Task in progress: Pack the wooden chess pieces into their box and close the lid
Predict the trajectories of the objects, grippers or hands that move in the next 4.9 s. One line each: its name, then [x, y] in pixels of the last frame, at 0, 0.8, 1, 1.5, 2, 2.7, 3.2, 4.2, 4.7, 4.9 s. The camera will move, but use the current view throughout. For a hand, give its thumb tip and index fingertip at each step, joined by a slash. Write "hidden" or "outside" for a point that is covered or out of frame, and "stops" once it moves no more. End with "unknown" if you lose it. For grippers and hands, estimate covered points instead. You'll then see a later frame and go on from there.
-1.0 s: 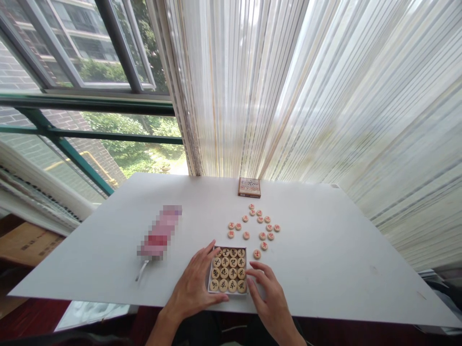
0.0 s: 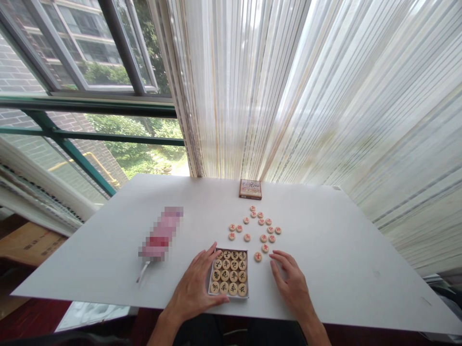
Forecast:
round wooden chess piece with red character: [278, 231] [278, 231] [278, 231] [278, 232] [279, 244] [262, 273] [259, 275] [259, 269] [244, 273] [240, 271]
left hand: [223, 297]/[222, 252] [216, 256]/[218, 241] [216, 254]/[218, 243] [215, 254]/[218, 243] [215, 254]/[218, 244] [216, 254]/[218, 244] [215, 254]/[219, 245] [217, 258]/[218, 247] [244, 276]/[244, 270] [240, 272]/[238, 268]
right hand: [274, 263]/[269, 256] [277, 260]/[273, 251] [283, 242]/[280, 234] [279, 233]/[276, 230] [281, 245]/[280, 241] [264, 279]/[260, 268] [260, 278]/[258, 275] [261, 276]/[257, 263] [247, 281]/[241, 274] [246, 280]/[242, 273]

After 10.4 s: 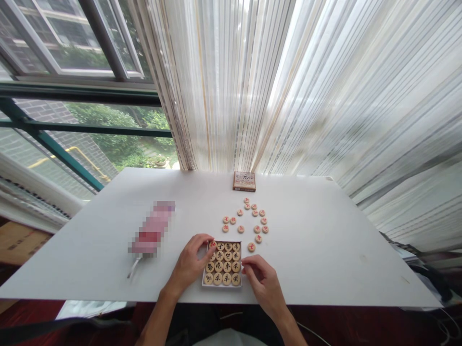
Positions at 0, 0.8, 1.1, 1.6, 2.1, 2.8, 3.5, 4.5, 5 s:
round wooden chess piece with red character: [251, 247] [251, 247] [250, 247] [249, 252] [246, 256] [244, 257] [242, 259] [230, 265] [230, 267]
left hand: [214, 247]/[214, 240] [209, 244]/[211, 240] [209, 245]/[211, 240] [209, 244]/[211, 241] [209, 245]/[211, 242] [209, 245]/[211, 242] [221, 260]/[224, 251] [229, 268]/[233, 257] [231, 272]/[233, 257]
right hand: [247, 265]/[242, 264] [256, 254]/[251, 248] [253, 255]/[248, 247] [252, 256]/[248, 252] [247, 260]/[247, 249] [244, 261]/[242, 254] [242, 265]/[240, 253] [235, 274]/[232, 267] [235, 273]/[232, 264]

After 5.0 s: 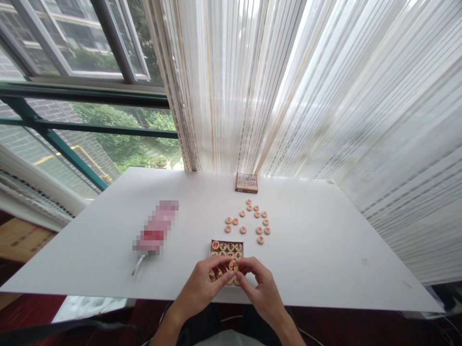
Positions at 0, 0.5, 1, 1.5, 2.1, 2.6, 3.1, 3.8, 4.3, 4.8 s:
round wooden chess piece with red character: [233, 266] [236, 266] [245, 259] [247, 256] [233, 247] [226, 245] [223, 245] stops
left hand: [234, 271]/[236, 257] [233, 272]/[235, 260] [209, 244]/[211, 239] [212, 246]/[215, 240] [214, 248]/[217, 241] [213, 248]/[218, 242] [213, 249]/[219, 242] [215, 249]/[218, 242] stops
right hand: [239, 272]/[235, 264] [241, 270]/[238, 264] [244, 265]/[243, 258] [247, 257]/[244, 254] [234, 250]/[231, 247] [227, 245]/[225, 245] [225, 242]/[224, 246] [230, 245]/[228, 247] [255, 259]/[252, 259] [256, 262]/[252, 258]

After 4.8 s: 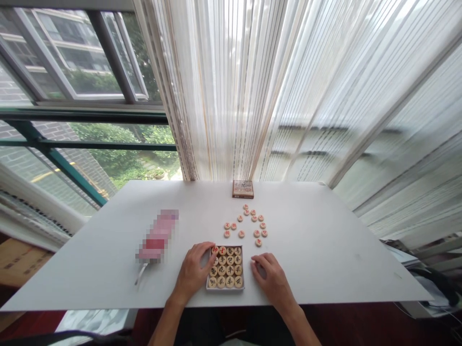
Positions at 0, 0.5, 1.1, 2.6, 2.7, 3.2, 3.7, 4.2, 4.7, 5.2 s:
round wooden chess piece with red character: [258, 242] [259, 243] [260, 251] [264, 245] [265, 243] [254, 229] [241, 205] [233, 216] stops
left hand: [214, 253]/[216, 246] [214, 253]/[215, 245] [213, 252]/[215, 245] [210, 249]/[211, 244] [209, 248]/[211, 244] [226, 229]/[229, 225] [233, 201]/[234, 204] [235, 218]/[237, 218] [231, 219]/[232, 217] [232, 223]/[234, 217]
right hand: [255, 264]/[251, 260] [261, 254]/[257, 240] [261, 255]/[257, 255] [265, 253]/[262, 243] [266, 252]/[262, 242] [255, 237]/[251, 227] [242, 209]/[239, 203] [237, 221]/[231, 213] [236, 223]/[232, 218] [235, 223]/[233, 219]

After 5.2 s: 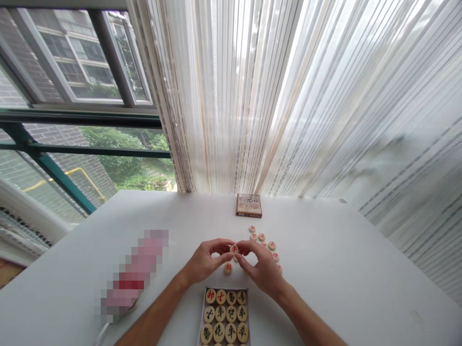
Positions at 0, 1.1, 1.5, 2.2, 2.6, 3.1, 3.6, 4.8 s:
round wooden chess piece with red character: [234, 249] [232, 270] [222, 312] stops
left hand: [234, 256]/[237, 245] [222, 241]/[223, 242] [222, 241]/[223, 242] [222, 241]/[223, 242] [222, 241]/[224, 242] [223, 244]/[225, 245] stops
right hand: [238, 255]/[236, 248] [235, 276]/[229, 277] [221, 323]/[223, 319] [220, 312]/[224, 312] [221, 310]/[227, 311] [236, 267]/[241, 275] [260, 235]/[260, 240] [267, 266]/[263, 265]

